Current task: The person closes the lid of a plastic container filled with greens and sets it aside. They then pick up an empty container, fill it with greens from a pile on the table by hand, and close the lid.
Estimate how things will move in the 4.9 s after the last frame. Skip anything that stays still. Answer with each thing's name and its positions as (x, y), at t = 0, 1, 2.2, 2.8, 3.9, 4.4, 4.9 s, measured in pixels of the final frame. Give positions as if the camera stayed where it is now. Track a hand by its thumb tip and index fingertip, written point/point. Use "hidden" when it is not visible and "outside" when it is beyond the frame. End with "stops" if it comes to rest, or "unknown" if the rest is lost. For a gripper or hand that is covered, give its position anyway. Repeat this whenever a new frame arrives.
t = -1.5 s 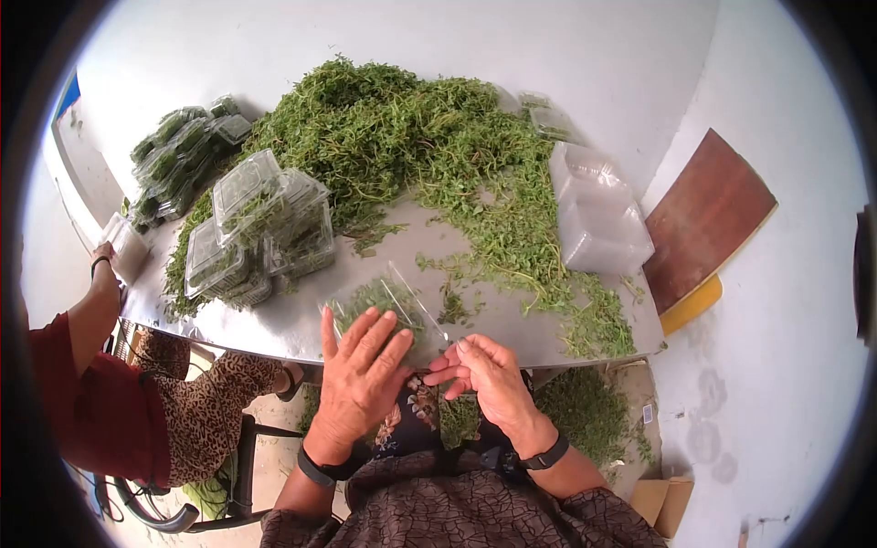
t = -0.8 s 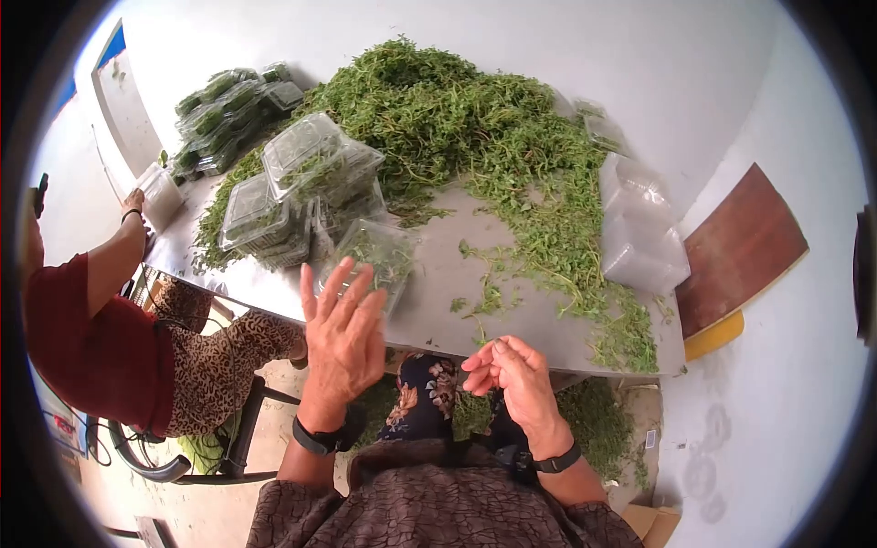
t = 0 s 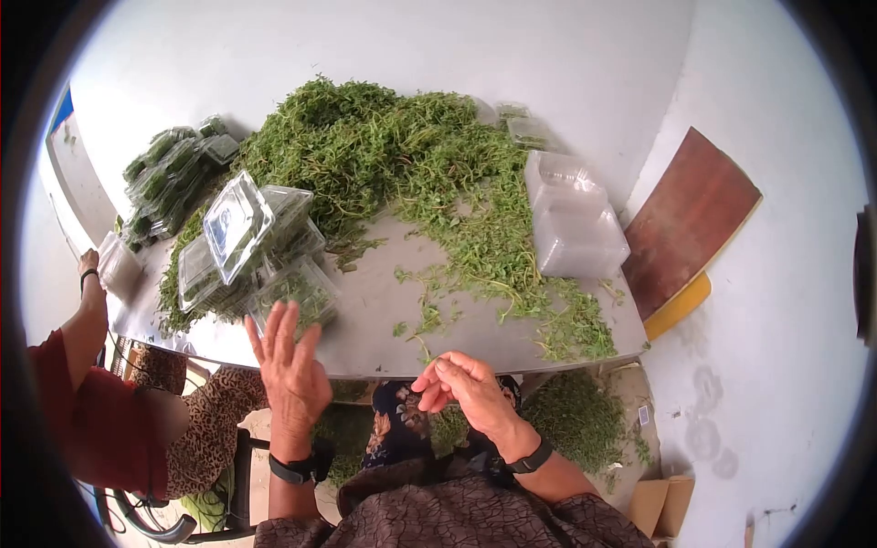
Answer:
clear clamshell container filled with greens: (237, 223) (255, 264) (264, 250) stops
left hand: (299, 355)/(313, 331) (285, 316)/(277, 291) (386, 341)/(378, 317) (384, 338)/(376, 317) unknown
right hand: (440, 361)/(425, 378) (439, 368)/(428, 388) (553, 319)/(558, 299) (564, 246)/(566, 242) (566, 239)/(565, 235) (560, 254)/(558, 240) (571, 226)/(571, 224)

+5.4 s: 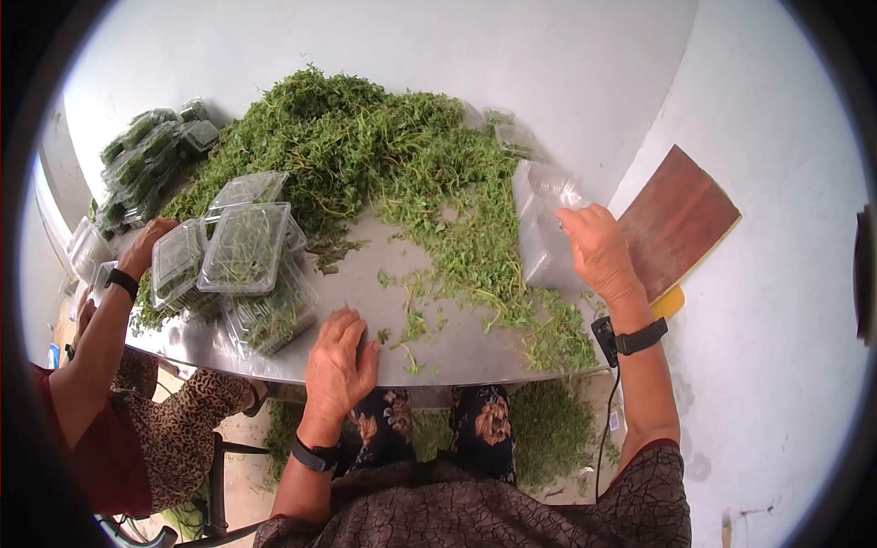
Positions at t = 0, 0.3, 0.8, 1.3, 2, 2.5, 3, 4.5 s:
empty clear clamshell container: (555, 222) (558, 218) (555, 205) (555, 204) (603, 167) (508, 299) (492, 311) (455, 324)
right hand: (571, 229)/(563, 215) (579, 183)/(582, 181) (581, 145)/(593, 156) (576, 150)/(582, 158) (660, 126)/(661, 129) (663, 305)/(644, 289) (579, 308)/(560, 308) (560, 315)/(539, 322)

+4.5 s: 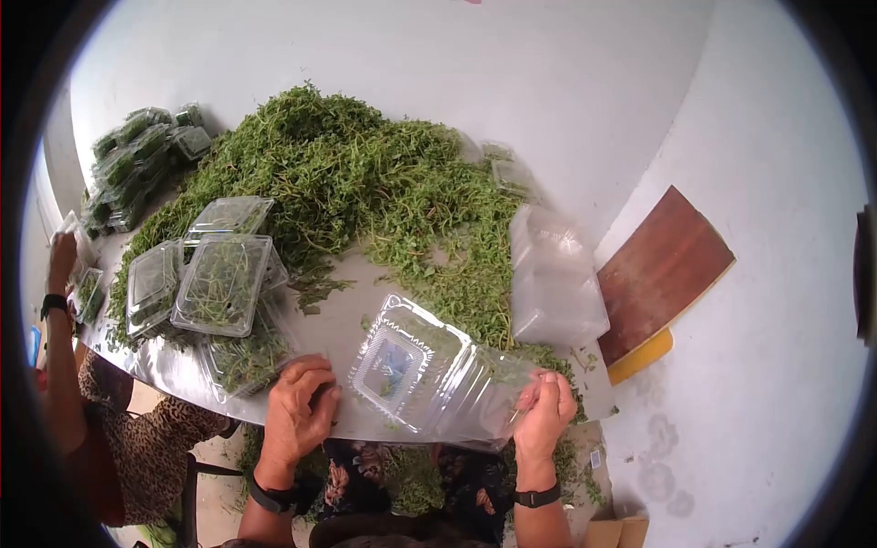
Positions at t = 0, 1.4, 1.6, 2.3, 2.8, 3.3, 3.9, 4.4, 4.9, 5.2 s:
empty clear clamshell container: (441, 379) (446, 373) (439, 377) (439, 374) (440, 373) (437, 366) (455, 355) (481, 346) (494, 344) (490, 337)
left hand: (332, 394)/(329, 381) (336, 387)/(328, 381) (335, 387)/(329, 381) (335, 383)/(330, 378) (336, 383)/(331, 377) (333, 379)/(331, 373) (330, 373)/(331, 366) (339, 377)/(336, 365) stops
right hand: (552, 373)/(530, 378) (551, 368)/(536, 368) (552, 366)/(534, 371) (547, 369)/(527, 376) (547, 368)/(527, 373) (548, 365)/(528, 368) (550, 356)/(535, 355) (559, 355)/(546, 354) stops

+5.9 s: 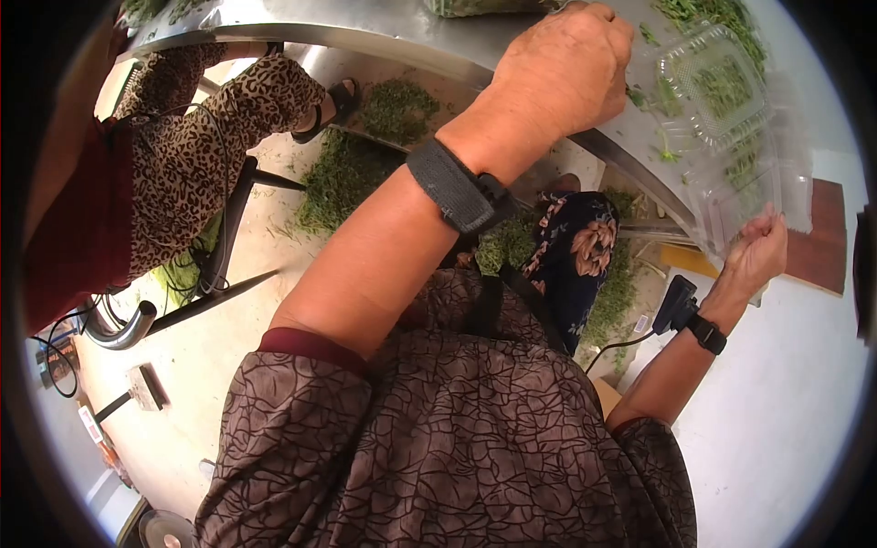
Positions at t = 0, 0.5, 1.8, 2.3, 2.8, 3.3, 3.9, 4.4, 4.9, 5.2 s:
empty clear clamshell container: (724, 140) (704, 133) (722, 128) (716, 129) (713, 128) (694, 129) stops
left hand: (607, 57)/(608, 44) (603, 50)/(599, 46) (608, 42)/(606, 36) (603, 40)/(601, 38) (594, 49)/(595, 44) (599, 48)/(602, 41) (605, 53)/(607, 36) (598, 49)/(586, 19) (576, 63)/(592, 41) (543, 66)/(584, 22)

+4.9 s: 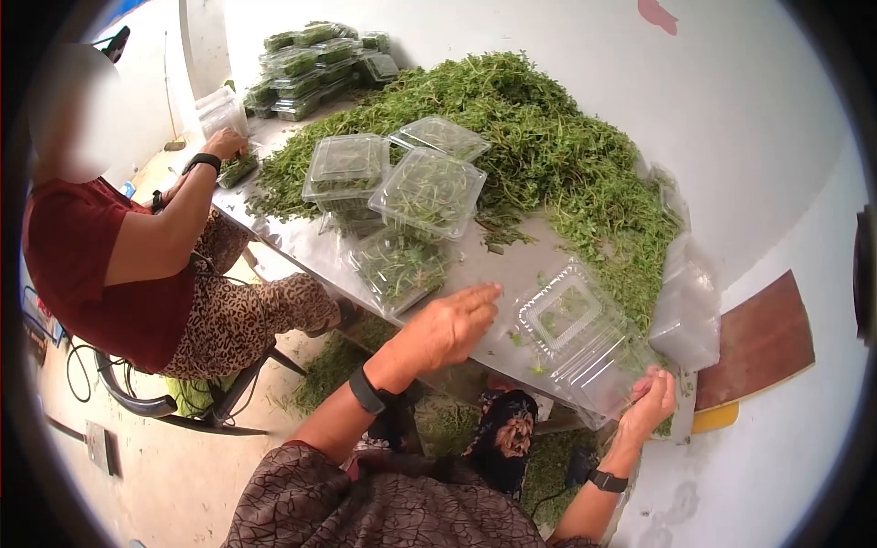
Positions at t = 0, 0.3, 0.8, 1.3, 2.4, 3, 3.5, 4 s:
empty clear clamshell container: (585, 342) (586, 341) (582, 340) (579, 340) (563, 341) (568, 337) (613, 322) (626, 285)
left hand: (479, 324)/(488, 308) (450, 335)/(461, 317) (410, 291)/(418, 270) (438, 318)/(451, 303) (488, 335)/(513, 289) (499, 338)/(516, 284) (506, 340)/(513, 278) (510, 341)/(511, 278)
right hand: (663, 371)/(648, 368) (663, 371)/(650, 368) (661, 372)/(647, 370) (661, 373)/(646, 372) (647, 376)/(639, 370) (653, 367)/(643, 364) (726, 301)/(714, 297) (671, 184)/(681, 193)

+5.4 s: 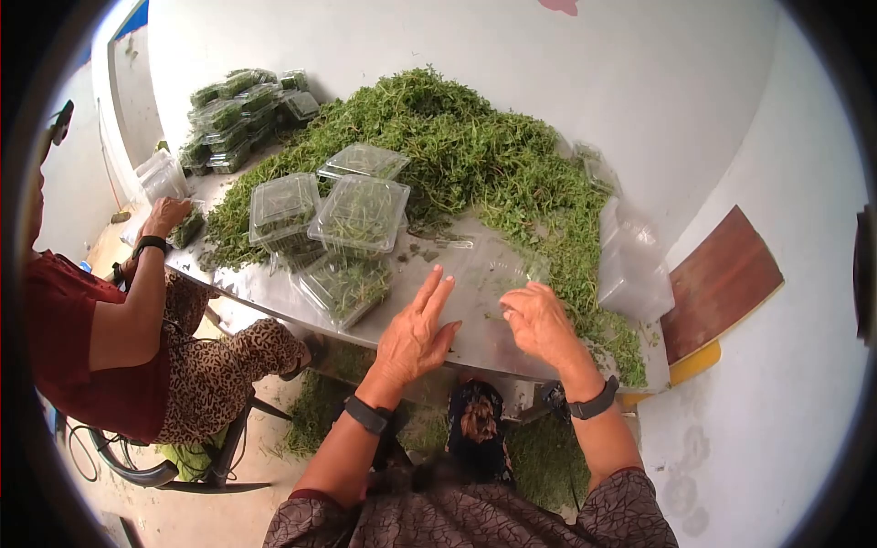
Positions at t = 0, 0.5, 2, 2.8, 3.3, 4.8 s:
right hand: (508, 316)/(502, 304) (523, 240)/(531, 212) (569, 240)/(558, 225) (454, 182)/(453, 138) (511, 184)/(493, 169) (584, 233)/(587, 221)

